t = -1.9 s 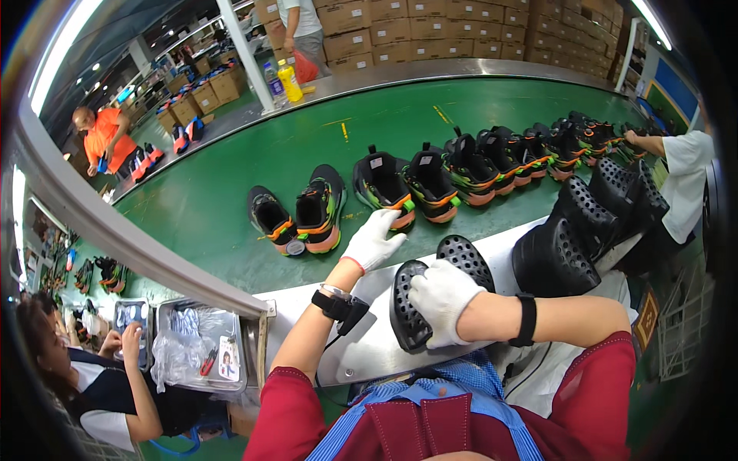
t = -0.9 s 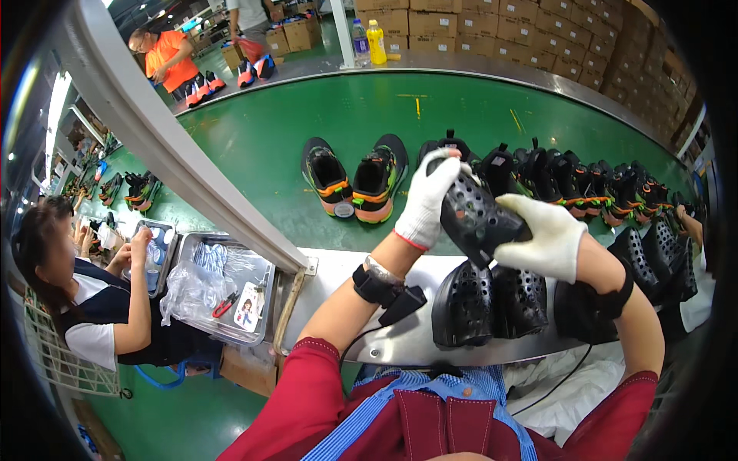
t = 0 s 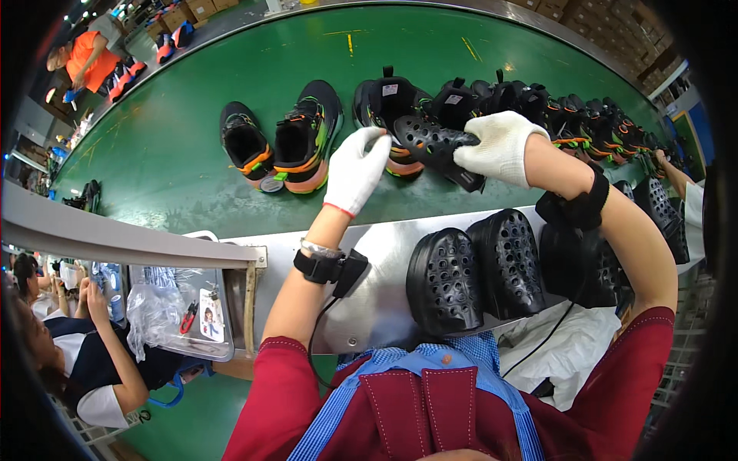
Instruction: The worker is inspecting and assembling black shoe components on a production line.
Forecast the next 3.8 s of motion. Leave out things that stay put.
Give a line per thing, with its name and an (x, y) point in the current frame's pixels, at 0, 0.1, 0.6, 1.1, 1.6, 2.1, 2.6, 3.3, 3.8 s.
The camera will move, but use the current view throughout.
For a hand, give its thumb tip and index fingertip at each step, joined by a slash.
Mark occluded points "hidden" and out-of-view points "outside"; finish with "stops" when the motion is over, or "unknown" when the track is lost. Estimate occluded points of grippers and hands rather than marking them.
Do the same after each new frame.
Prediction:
black perforated shoe insert: (438, 150) (438, 145) (405, 139) hidden hidden hidden hidden hidden hidden
black perforated shoe insert: (510, 262) (510, 262) (510, 262) (510, 262) (510, 262) (510, 262) (530, 240) (481, 249) (478, 262)
black sneaker with orange and green trim: (386, 119) (384, 118) (382, 138) (380, 139) (380, 137) (390, 135) (388, 144) (385, 134) (369, 137)
left hand: (387, 136)/(383, 129) (401, 160)/(391, 136) (426, 190)/(416, 182) (420, 201)/(409, 192) (417, 200)/(406, 194) (423, 192)/(396, 194) (415, 191)/(398, 181) (407, 180)/(397, 174) (385, 163)/(384, 158)
right hand: (467, 155)/(477, 157) (464, 148)/(476, 150) (424, 145)/(431, 142) (402, 158)/(410, 152) (403, 145)/(397, 142) (397, 140)/(403, 131) (557, 225)/(530, 223) (519, 230)/(487, 223) (509, 247)/(489, 237)

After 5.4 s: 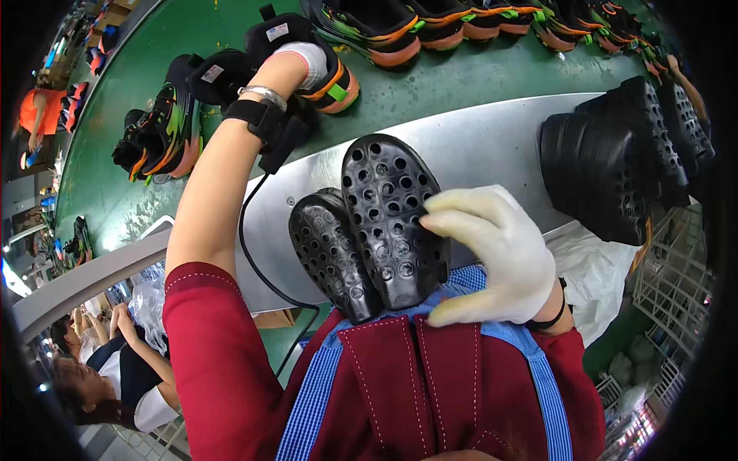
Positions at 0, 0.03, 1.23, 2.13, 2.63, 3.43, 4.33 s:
black perforated shoe insert: (392, 219) (393, 220) (265, 118) (278, 76) (267, 51) hidden hidden
black sneaker with orange and green trim: (302, 63) (304, 65) hidden (251, 71) (261, 63) (262, 67) (278, 64)
left hand: (319, 82)/(313, 76) (320, 82)/(314, 76) (188, 96)/(255, 31) (320, 99)/(310, 80) (336, 84)/(324, 80) (345, 101)/(319, 125) (328, 101)/(307, 110)
right hand: (436, 306)/(432, 220) (431, 307)/(427, 219) (344, 176)/(337, 96) (318, 57)/(369, 55) (293, 54)/(302, 47) (301, 58)/(297, 57) (361, 89)/(375, 80)

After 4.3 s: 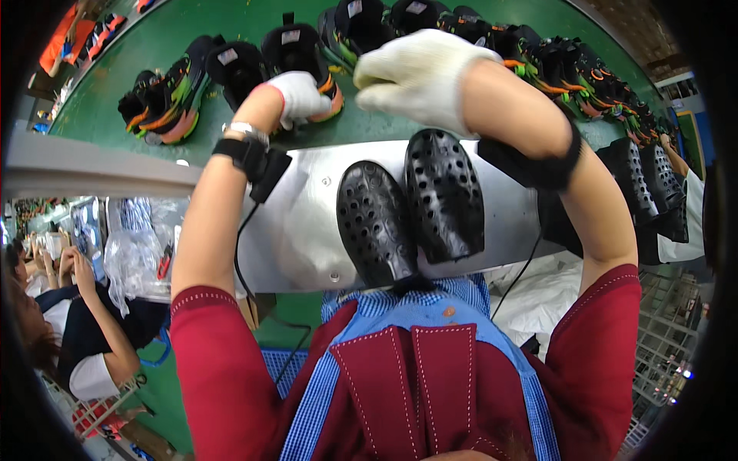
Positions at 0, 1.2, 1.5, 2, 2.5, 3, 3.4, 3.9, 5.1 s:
black perforated shoe insert: (376, 222) (410, 147) (417, 58) (415, 21) (464, 26) (448, 48) (417, 46) (375, 52) hidden
black sneaker with orange and green trim: (300, 67) (271, 57) stops
black sneaker with orange and green trim: (357, 29) (357, 29) (352, 33) (344, 38) (339, 43) (332, 57) (326, 48) (337, 47) (321, 56)
left hand: (331, 110)/(311, 115) (366, 35)/(427, 58) (394, 8)/outside outside (350, 58)/(348, 57) (350, 84)/(344, 86) (343, 65)/(338, 63) (384, 96)/(374, 88) (375, 115)/(362, 91)
right hand: (370, 98)/(381, 96) (444, 216)/(465, 134) (441, 94)/(431, 36) (450, 45)/(448, 28) (484, 63)/(502, 62) (468, 77)/(487, 77) (444, 69)/(461, 67) (406, 56)/(427, 51) (344, 68)/(332, 58)

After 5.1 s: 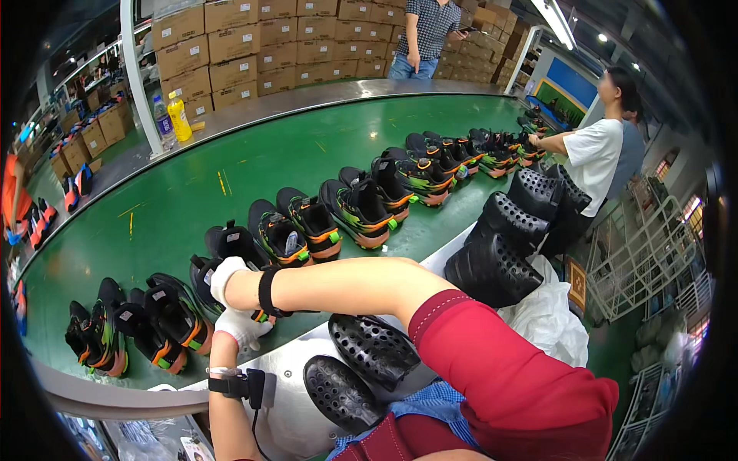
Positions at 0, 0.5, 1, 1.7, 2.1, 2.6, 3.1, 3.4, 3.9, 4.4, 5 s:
black perforated shoe insert: (375, 348) (375, 348) (375, 348) (375, 348) (360, 327) (370, 338) (388, 306) (388, 285) (325, 291) (286, 289) (285, 287)
black sneaker with orange and green trim: (217, 294) (221, 298) (221, 294) (203, 303) (206, 301) (199, 306) (207, 297) stops
black sneaker with orange and green trim: (236, 247) (236, 247) (236, 247) (236, 247) (236, 247) (236, 247) (244, 260) (258, 272) (279, 302) (261, 292) (248, 284)
left hand: (275, 326)/(259, 307) (273, 327)/(260, 321) (277, 321)/(260, 326) (240, 328)/(228, 323) (228, 293)/(227, 296) (211, 304)/(206, 303) (265, 272)/(252, 266) (287, 290)/(272, 290) (315, 310)/(335, 255) (293, 291)/(289, 275) (287, 308)/(274, 301)
right hand: (237, 299)/(226, 291) (229, 298)/(219, 291) (224, 295)/(222, 290) (285, 334)/(285, 316) (390, 381)/(363, 352) (406, 376)/(387, 344) (431, 340)/(417, 301) (429, 315)/(419, 274) (388, 322)/(370, 293) (328, 315)/(332, 278) (298, 289)/(312, 271)

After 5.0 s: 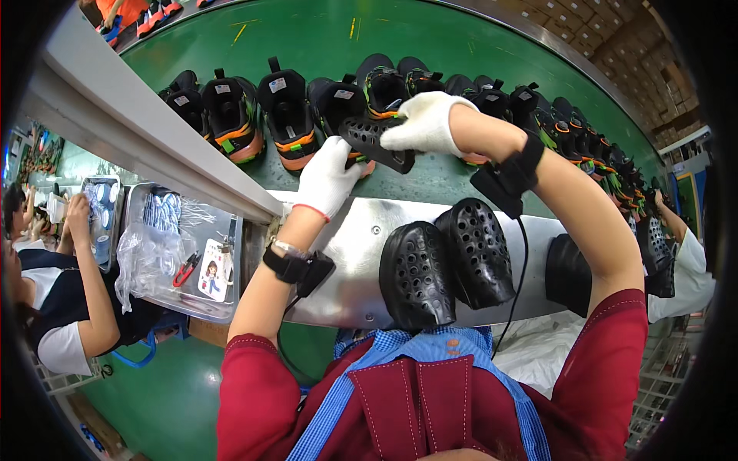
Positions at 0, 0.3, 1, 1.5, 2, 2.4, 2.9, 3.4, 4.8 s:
black perforated shoe insert: (376, 141) (354, 133) hidden hidden hidden hidden hidden hidden hidden
black perforated shoe insert: (419, 275) (419, 275) (419, 275) (419, 275) (419, 275) (419, 275) (419, 275) (419, 275) (495, 256)
black perforated shoe insert: (480, 251) (480, 251) (480, 251) (480, 251) (480, 251) (486, 236) (479, 218) (487, 223) (570, 239)
black sneaker with orange and green trim: (340, 118) (340, 117) (334, 121) (333, 119) (333, 115) (311, 124) (288, 127) hidden hidden
left hand: (364, 163)/(355, 150) (360, 163)/(354, 151) (377, 171)/(351, 176) (377, 162)/(357, 170) (365, 165)/(343, 161) (381, 109)/(372, 107) (329, 111)/(323, 110) (364, 123)/(363, 112) (482, 234)/(450, 215)
right hand: (390, 142)/(414, 138) (359, 120)/(381, 118) (345, 126)/(349, 120) (342, 119)/(337, 116) (380, 154)/(377, 146) (461, 242)/(462, 218) (461, 214)/(453, 199) (470, 219)/(462, 187) (527, 291)/(537, 260)

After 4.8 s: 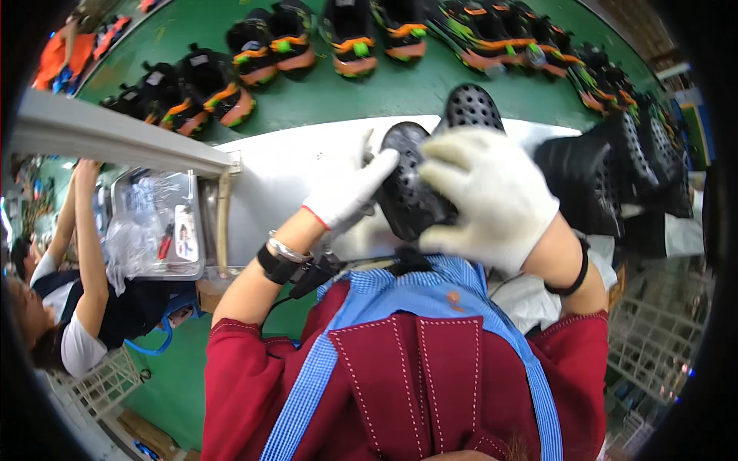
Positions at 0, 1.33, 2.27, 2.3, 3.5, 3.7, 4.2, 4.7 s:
black perforated shoe insert: (413, 181) (413, 22) (389, 38) (389, 37) hidden hidden hidden hidden
black perforated shoe insert: (474, 119) (474, 119) (474, 119) (474, 119) (474, 119) (474, 119) (474, 119) (539, 152)
black sneaker with orange and green trim: (349, 35) (349, 35) (363, 41) (362, 41) (360, 54) (361, 53) (361, 51) (353, 44)
left hand: (395, 158)/(371, 145) outside (394, 83)/(388, 70) (395, 86)/(390, 73) (390, 99)/(377, 100) (392, 95)/(383, 99) (397, 94)/(385, 93) (381, 77)/(355, 73)
right hand: (438, 223)/(442, 178) (449, 69)/(463, 46) (410, 36)/(437, 35) (408, 36)/(438, 35) (379, 55)/(376, 53) (371, 45)/(375, 49) (382, 49)/(396, 50) (562, 211)/(561, 149)

